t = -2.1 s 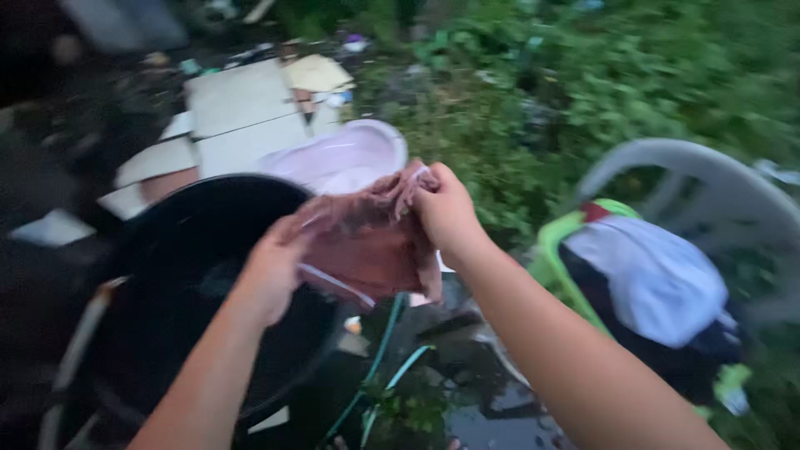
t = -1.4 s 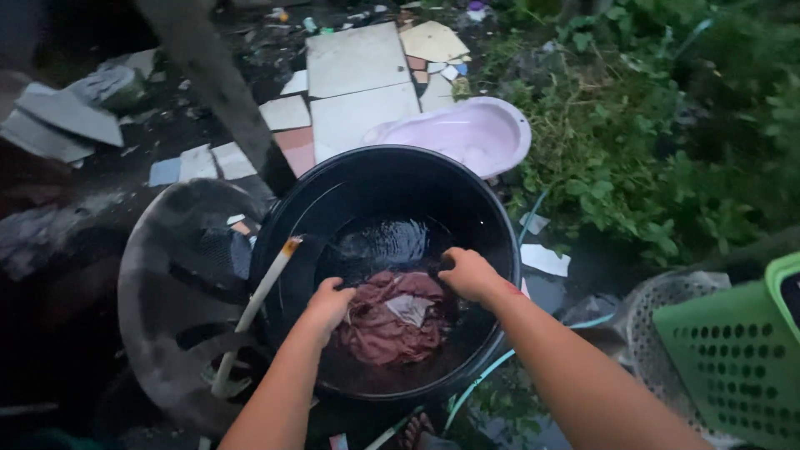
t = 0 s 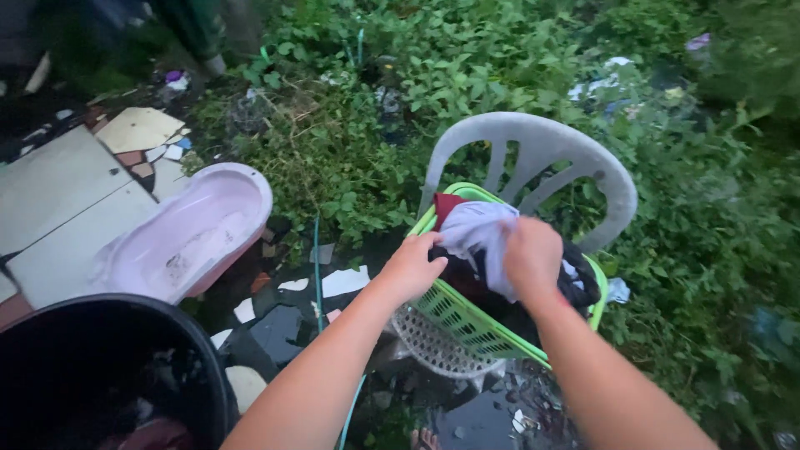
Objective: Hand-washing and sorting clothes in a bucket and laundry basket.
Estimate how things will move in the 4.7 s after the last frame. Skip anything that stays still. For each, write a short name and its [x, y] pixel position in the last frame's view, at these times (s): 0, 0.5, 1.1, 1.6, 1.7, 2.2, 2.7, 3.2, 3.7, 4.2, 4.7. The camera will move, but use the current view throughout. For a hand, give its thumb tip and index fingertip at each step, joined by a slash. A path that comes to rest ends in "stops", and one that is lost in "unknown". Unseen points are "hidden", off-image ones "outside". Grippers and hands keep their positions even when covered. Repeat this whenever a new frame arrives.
light blue garment: [481, 240] [448, 224] [424, 227] [366, 211] [334, 206] outside outside outside outside stops
black garment with white trim: [575, 278] [575, 278] [516, 251] [571, 196] [561, 185] [318, 230] outside outside outside [102, 447] [102, 447]
left hand: [444, 263]/[440, 241] [473, 262]/[455, 208] [401, 210]/[409, 195] [332, 152]/[360, 149] [306, 139]/[333, 135] outside outside outside outside [54, 426]/[22, 412] [271, 282]/[278, 271]
right hand: [503, 229]/[510, 225] [456, 196]/[458, 195] [538, 257]/[537, 228] [634, 189]/[608, 165] [643, 178]/[603, 139] [323, 203]/[273, 146] outside outside outside [78, 384]/[42, 360] [333, 271]/[331, 263]

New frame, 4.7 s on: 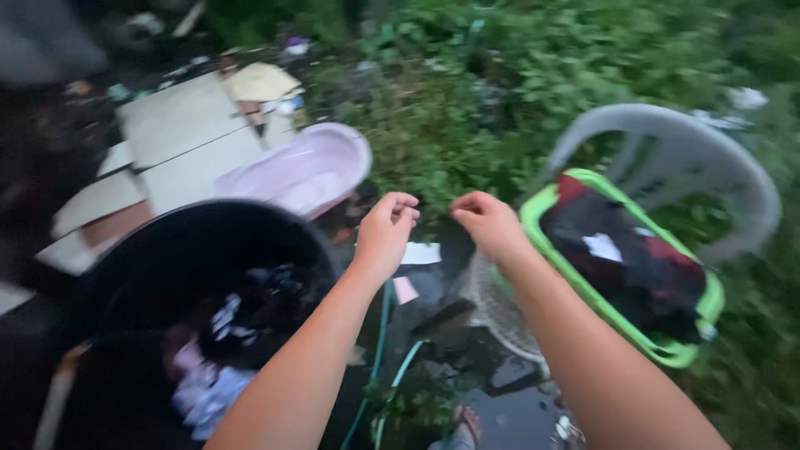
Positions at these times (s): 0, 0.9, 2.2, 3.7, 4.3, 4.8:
charcoal garment: [600, 240] [578, 210] [576, 139] [217, 317] stops
maroon shirt: [571, 189] [571, 189] [571, 189] hidden [556, 239] [550, 239]
left hand: [407, 210]/[412, 203] [542, 249]/[540, 228] [526, 123]/[562, 123] [183, 310]/[182, 298] [451, 237]/[450, 228] [498, 250]/[493, 235]
right hand: [456, 215]/[453, 210] [591, 226]/[589, 226] [673, 106]/[666, 88] [239, 273]/[237, 242] [541, 246]/[572, 211] [578, 227]/[583, 217]

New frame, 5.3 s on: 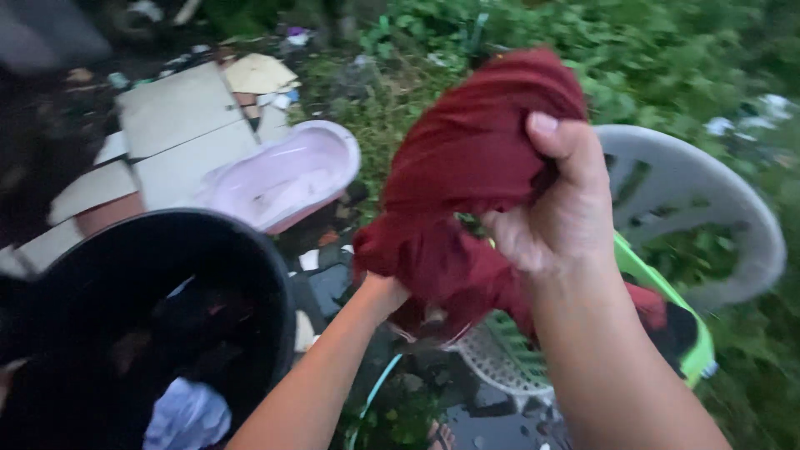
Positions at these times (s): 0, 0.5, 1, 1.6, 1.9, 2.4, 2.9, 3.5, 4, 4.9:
maroon shirt: [462, 188] [132, 231] [241, 380] [241, 396] stops
black and red clothes bunch: [656, 319] [656, 319] [656, 319] [656, 319] [610, 304] [581, 298] [616, 249] [366, 161] outside [195, 328]
left hand: [435, 265]/[383, 195] outside/[90, 216] [213, 383]/[195, 347] [394, 316]/[394, 292] [490, 300]/[493, 276] [521, 310]/[524, 291] [568, 299]/[551, 226] [326, 220]/[247, 170] outside [207, 361]/[191, 352]
right hand: [544, 121]/[508, 95] [68, 162]/[74, 88] [234, 330]/[234, 325] [471, 270]/[473, 260] [589, 292]/[615, 251] [602, 305]/[611, 285] [687, 226]/[677, 213] [500, 73]/[473, 75] [128, 124]/[146, 163] [299, 331]/[292, 311]

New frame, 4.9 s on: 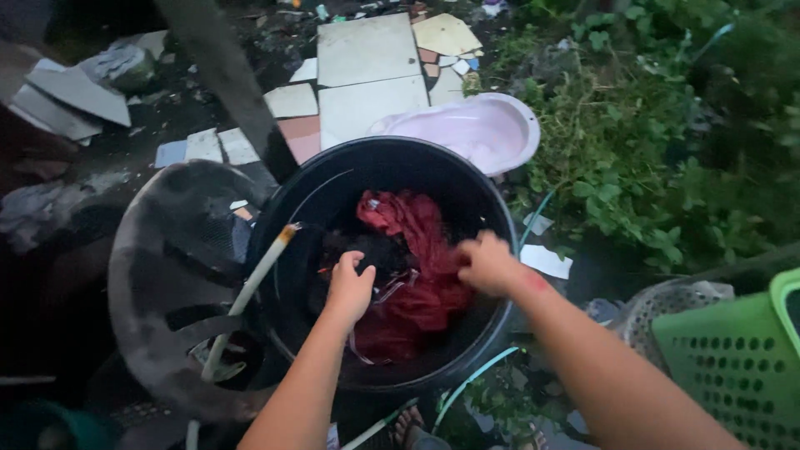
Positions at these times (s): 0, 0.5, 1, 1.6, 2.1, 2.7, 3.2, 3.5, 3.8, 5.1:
long black garment: hidden outside outside outside [776, 216] [336, 222] [314, 229] [356, 256] [376, 255] [376, 255]
white garment with dark panel: hidden outside outside outside outside outside outside outside outside [738, 335]
left hand: [371, 267]/[357, 254] [558, 249]/[557, 238] [722, 318]/[724, 306] [747, 345]/[749, 323] [581, 213]/[559, 163] [248, 242]/[241, 241] [257, 226]/[244, 211] [322, 276]/[311, 261] [395, 285]/[388, 266] [677, 329]/[679, 311]
right hand: [461, 275]/[455, 255] [641, 270]/[643, 261] [781, 409]/outside outside [701, 267]/[668, 176] [398, 160]/[422, 147] [433, 171]/[431, 144] [461, 243]/[456, 228] [492, 284]/[488, 267] [724, 359]/[757, 359]

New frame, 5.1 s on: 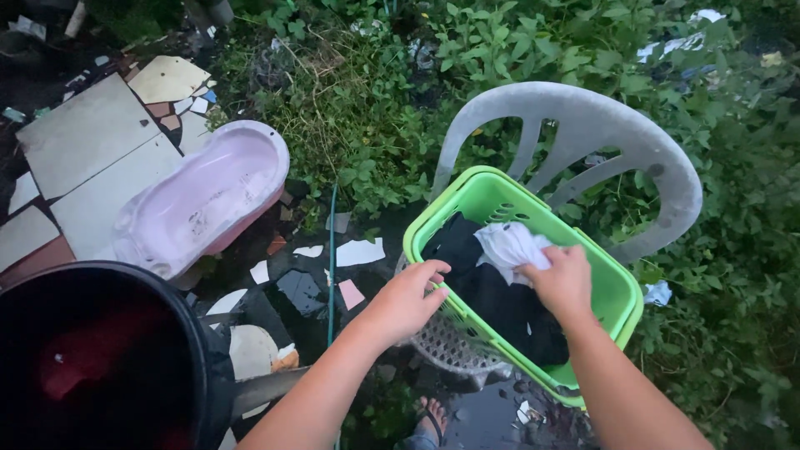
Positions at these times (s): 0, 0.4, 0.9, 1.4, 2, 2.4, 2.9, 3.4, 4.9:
white garment with dark panel: [512, 250] [489, 206] [158, 305] [42, 364] [89, 361] [74, 357] stops
black garment: [506, 306] [506, 306] [506, 306] [506, 306] [506, 306] [506, 306] [506, 306] [476, 285] [55, 379]
left hand: [446, 293]/[446, 270] [425, 287]/[412, 244] [134, 360]/[106, 319] outside outside [184, 346]/[176, 331] [383, 258]/[388, 246] [438, 266]/[443, 253] outside
right hand: [520, 272]/[543, 254] [537, 211]/[539, 193] [223, 275]/[229, 258] outside [71, 312]/[51, 293] [188, 286]/[179, 271] [517, 233]/[523, 220] [467, 322]/[491, 283] [43, 252]/[72, 260]

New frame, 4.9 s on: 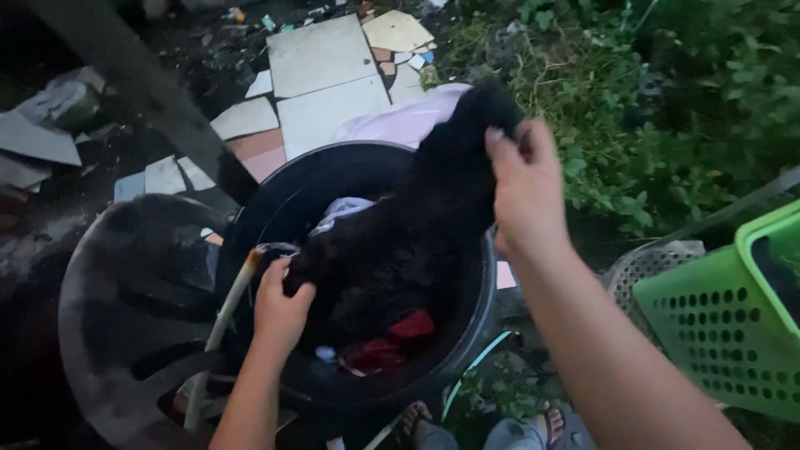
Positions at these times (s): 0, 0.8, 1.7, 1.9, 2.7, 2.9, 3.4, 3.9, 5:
black garment: [400, 231] [359, 275] stops
small black garment: hidden hidden [660, 277] [660, 277] [586, 210] [468, 230] [348, 264] hidden hidden
dark maroon and green garment: hidden [783, 336] [783, 336] [783, 336] [783, 336] [783, 336] [783, 336] [783, 336] [668, 296]
left hand: [309, 285]/[295, 261] [430, 301]/[433, 277] [652, 294]/[662, 282] [655, 291]/[667, 276] [527, 192]/[509, 161] [406, 220]/[398, 204] [308, 267]/[273, 268] [435, 223]/[426, 210] [635, 282]/[637, 273]
right hand: [490, 132]/[500, 147] [507, 256]/[509, 239] [640, 297]/[666, 270] [665, 289]/[670, 290] [638, 213]/[636, 189] [506, 216]/[506, 202] [385, 225]/[389, 209] [622, 211]/[628, 199] [652, 317]/[658, 308]

